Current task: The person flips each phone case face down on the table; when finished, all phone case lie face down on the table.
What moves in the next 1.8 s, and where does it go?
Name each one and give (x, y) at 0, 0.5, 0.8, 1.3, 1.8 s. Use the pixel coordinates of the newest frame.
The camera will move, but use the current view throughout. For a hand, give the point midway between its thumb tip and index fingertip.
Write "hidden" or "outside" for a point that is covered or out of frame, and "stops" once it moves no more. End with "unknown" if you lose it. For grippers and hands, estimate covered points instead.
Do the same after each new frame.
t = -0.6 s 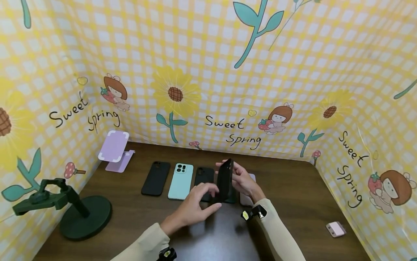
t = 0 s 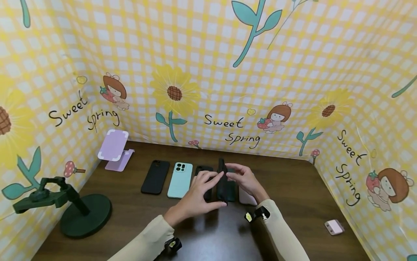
black phone case: (222, 182) (240, 179) (257, 179) (271, 188) (271, 190)
left hand: (217, 186) (230, 183) (246, 184) (259, 193) (260, 195)
right hand: (218, 169) (239, 165) (257, 164) (266, 172) (268, 176)

